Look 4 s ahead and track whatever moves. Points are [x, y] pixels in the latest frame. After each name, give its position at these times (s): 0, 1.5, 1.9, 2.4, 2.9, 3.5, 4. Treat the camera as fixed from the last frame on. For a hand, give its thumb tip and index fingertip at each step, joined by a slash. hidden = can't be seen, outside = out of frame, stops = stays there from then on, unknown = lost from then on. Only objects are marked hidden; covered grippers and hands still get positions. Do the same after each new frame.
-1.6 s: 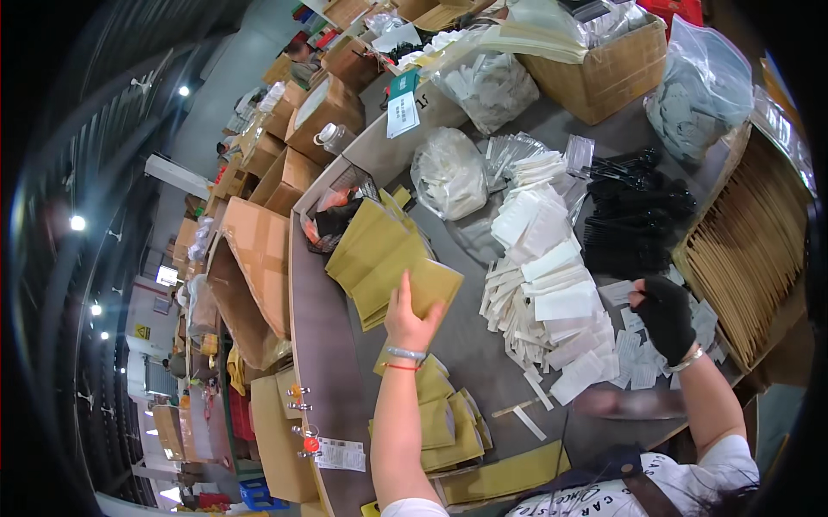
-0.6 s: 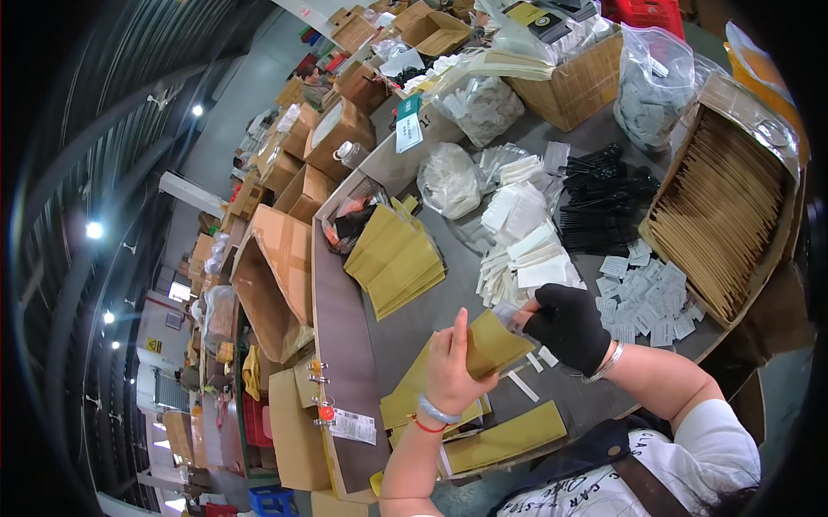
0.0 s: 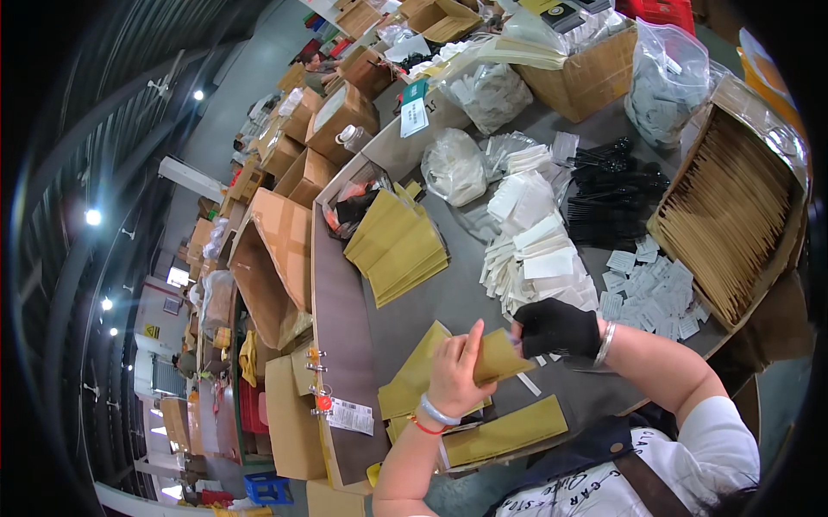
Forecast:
yellow paper sleeve: hidden [433, 259] [432, 260] [477, 320] [554, 417] [513, 364] [513, 352]
left hand: [489, 377]/[477, 321] [447, 266]/[431, 242] [445, 256]/[437, 244] [467, 307]/[472, 288] [557, 451]/[571, 383] [522, 398]/[502, 331] [518, 377]/[495, 322]
right hand: [519, 348]/[518, 338] [636, 273]/[638, 264] [629, 283]/[636, 259] [631, 264]/[634, 261] [627, 281]/[632, 275] [622, 281]/[623, 271] [571, 316]/[576, 319]

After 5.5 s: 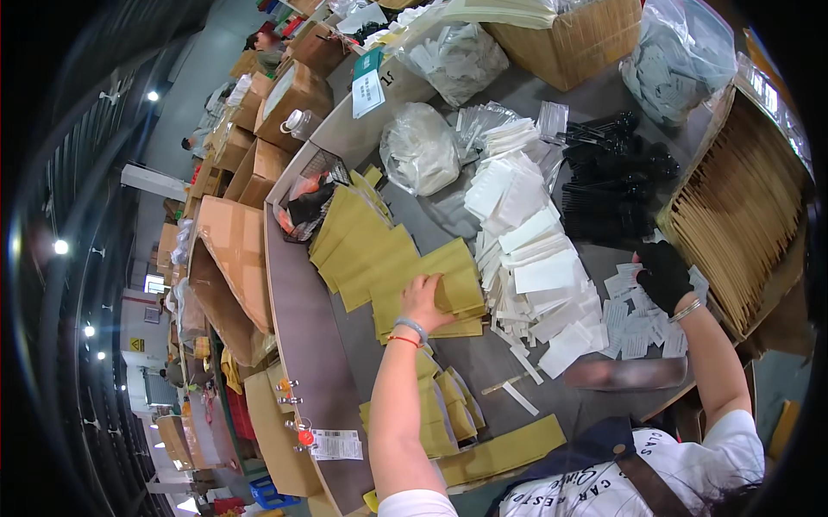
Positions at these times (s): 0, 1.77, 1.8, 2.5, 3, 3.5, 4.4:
yellow paper sleeve: [430, 292] [482, 397] [481, 399] hidden hidden hidden hidden
yellow paper sleeve: hidden [430, 305] [430, 305] [430, 293] [434, 320] [474, 359] [488, 369]
left hand: [450, 319]/[436, 274] [484, 418]/[463, 372] [480, 421]/[459, 376] [455, 327]/[444, 283] [441, 342]/[417, 298] [489, 377]/[456, 326] [501, 386]/[468, 346]
right hand: [637, 278]/[640, 262] [513, 386]/[516, 373] [516, 387]/[519, 375] [625, 295]/[627, 271] [622, 289]/[623, 270] [559, 337]/[568, 333] [544, 359]/[551, 350]

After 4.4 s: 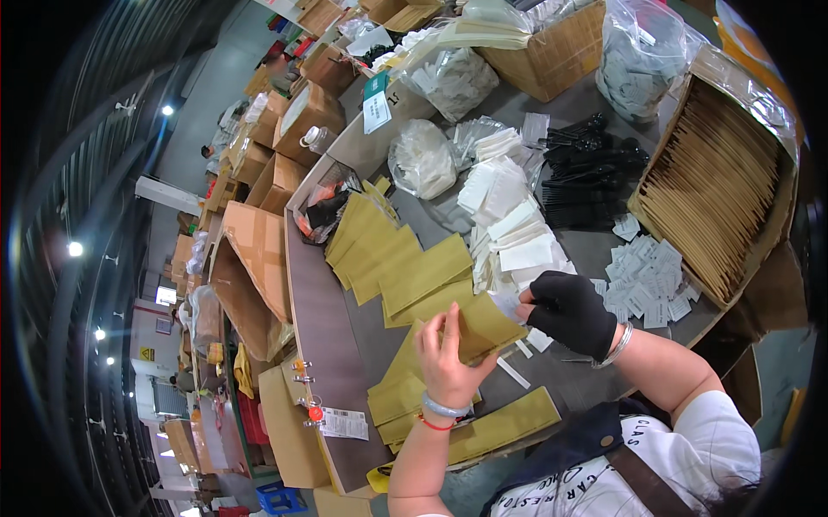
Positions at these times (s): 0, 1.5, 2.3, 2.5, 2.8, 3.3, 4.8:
yellow paper sleeve: [475, 330] hidden [394, 343] [394, 343] [394, 343] hidden hidden
yellow paper sleeve: [426, 274] [436, 267] [471, 328] [475, 332] [478, 360] hidden [396, 338]
yellow paper sleeve: hidden hidden [427, 288] [427, 288] [427, 288] [429, 301] [474, 352]
small white printed packet: hidden [596, 288] [506, 300] [503, 307] hidden hidden hidden
left hand: [489, 349]/[455, 305] [446, 290]/[426, 254] [484, 349]/[454, 302] [484, 352]/[457, 305] [475, 379]/[462, 333] [448, 328]/[438, 293] [494, 383]/[468, 310]
right hand: [519, 314]/[526, 307] [603, 286]/[603, 275] [517, 304]/[527, 303] [510, 318]/[521, 312] [509, 351]/[507, 347] [625, 268]/[628, 258] [517, 306]/[528, 304]

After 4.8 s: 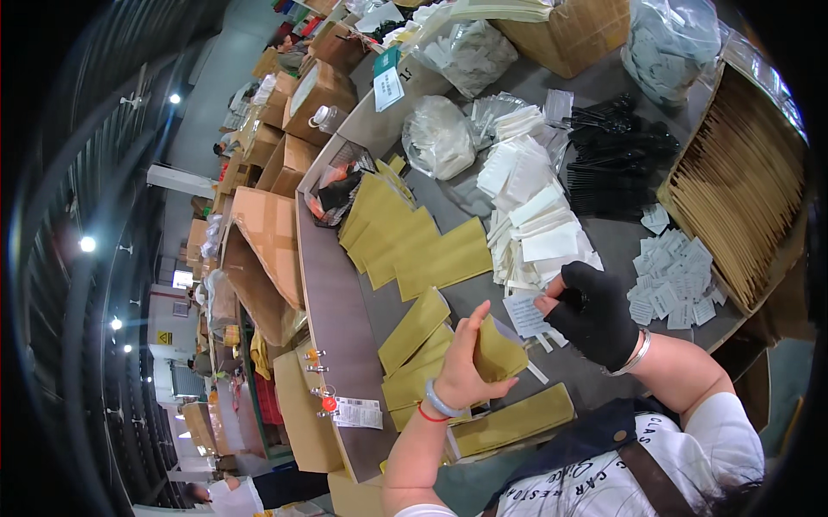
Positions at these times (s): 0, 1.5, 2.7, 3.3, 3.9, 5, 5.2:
yellow paper sleeve: [445, 265] [445, 265] [438, 249] [478, 325] [492, 330] hidden hidden
small white printed packet: hidden hidden hidden [548, 290] [530, 318] hidden hidden
left hand: [511, 381]/[486, 304] [510, 368]/[494, 307] [452, 260]/[428, 231] [493, 343]/[463, 284] [504, 350]/[478, 289] [450, 329]/[431, 291] [462, 272]/[445, 241]
right hand: [540, 306]/[552, 305] [518, 342]/[519, 337] [651, 288]/[652, 284] [572, 282]/[571, 273] [542, 310]/[546, 303] [625, 271]/[629, 266] [619, 316]/[625, 297]

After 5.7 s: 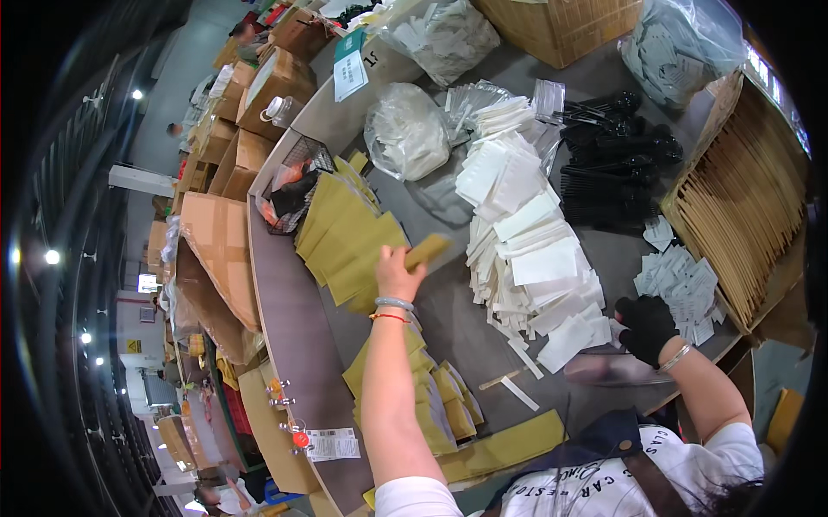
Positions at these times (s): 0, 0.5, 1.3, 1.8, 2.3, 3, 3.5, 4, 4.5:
yellow paper sleeve: [406, 266] [458, 381] [540, 423] [543, 421] [540, 412] [539, 405] [407, 384] [389, 346] [397, 347]
stack of yellow paper sleeves: [422, 396] [422, 396] [422, 396] [422, 396] [422, 396] [422, 396] [422, 396] [419, 395] [402, 392]
small white printed packet: [617, 332] [591, 301] [572, 351] [570, 359] [564, 361] [562, 356] hidden hidden hidden
left hand: [424, 265]/[406, 248] [432, 344]/[430, 311] [527, 409]/[493, 342] [527, 401]/[495, 347] [527, 401]/[499, 348] [533, 395]/[520, 352] [429, 397]/[396, 348] [393, 351]/[368, 328] [405, 359]/[383, 320]
right hand: [621, 335]/[623, 320] [610, 306]/[611, 296] [597, 352]/[606, 354] [594, 361]/[603, 361] [581, 379]/[591, 373] [574, 371]/[571, 358] [566, 387]/[560, 372] [460, 494]/[453, 481] [426, 438]/[428, 440]

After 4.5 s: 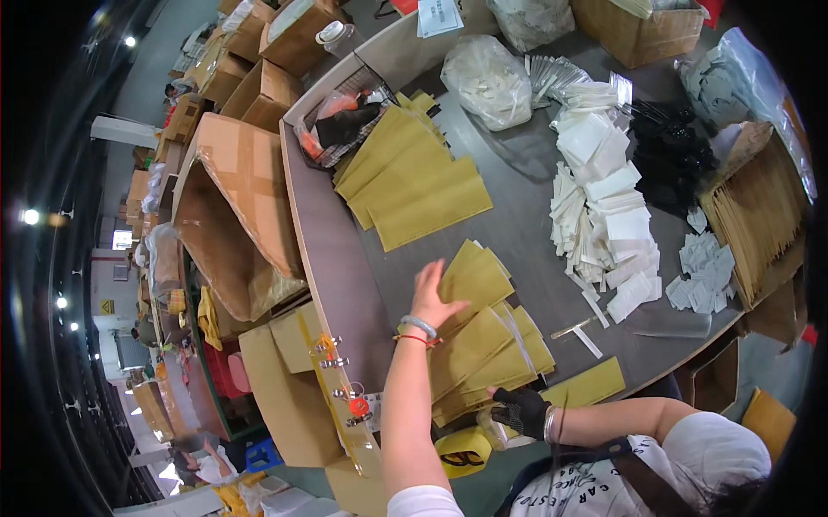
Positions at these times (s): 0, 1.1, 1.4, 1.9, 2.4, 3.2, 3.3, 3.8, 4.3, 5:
stack of yellow paper sleeves: [474, 343] [471, 300] [478, 290] [481, 282] [490, 279] [480, 323] [478, 320] [419, 353] [418, 390] outside
left hand: [472, 308]/[449, 265] [445, 286]/[451, 285] [445, 288]/[460, 289] [456, 290]/[474, 298] [473, 299]/[494, 289] [427, 311]/[487, 259] [436, 317]/[494, 272] [349, 377]/[449, 289] [426, 344]/[475, 305] outside
right hand: [493, 392]/[492, 394] [479, 314]/[530, 281] [493, 297]/[531, 265] [504, 288]/[526, 263] [512, 307]/[517, 253] [526, 291]/[502, 291] [521, 295]/[499, 291] [498, 327]/[458, 312] [482, 303]/[457, 293] [456, 502]/[451, 496]

